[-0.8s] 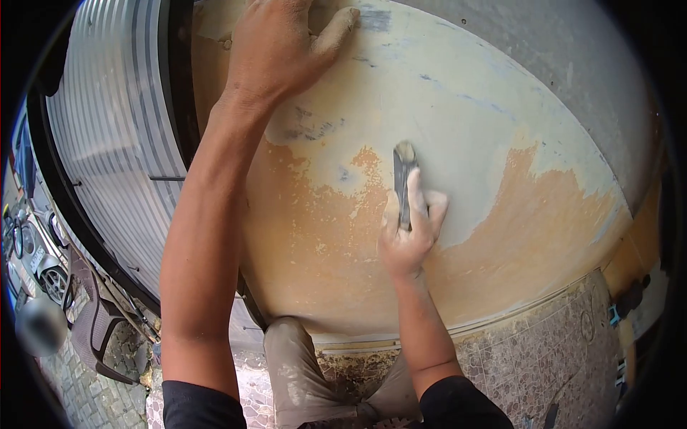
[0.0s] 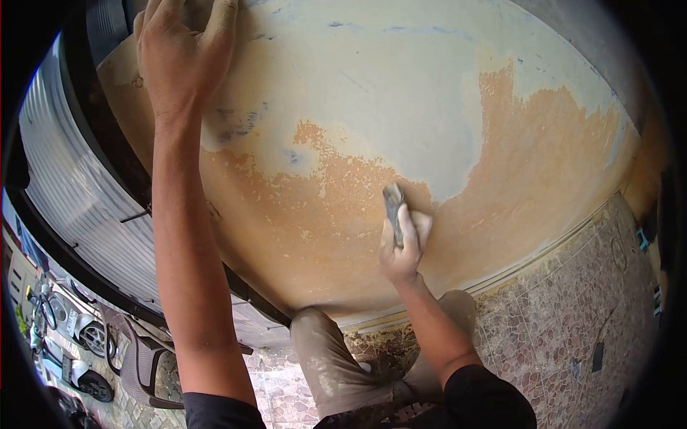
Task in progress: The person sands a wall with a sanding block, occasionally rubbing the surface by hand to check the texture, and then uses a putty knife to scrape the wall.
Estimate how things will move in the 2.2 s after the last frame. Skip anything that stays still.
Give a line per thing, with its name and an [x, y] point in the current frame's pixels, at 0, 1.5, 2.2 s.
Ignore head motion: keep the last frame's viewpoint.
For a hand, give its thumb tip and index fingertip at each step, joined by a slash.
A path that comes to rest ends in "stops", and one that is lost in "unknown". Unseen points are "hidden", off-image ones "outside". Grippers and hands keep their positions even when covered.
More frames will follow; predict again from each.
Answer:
dark gray sanding block: [395, 210] [391, 252] [436, 189]
left hand: outside outside/[200, 1] outside
right hand: [389, 220]/[403, 203] [384, 259]/[397, 245] [422, 198]/[447, 181]

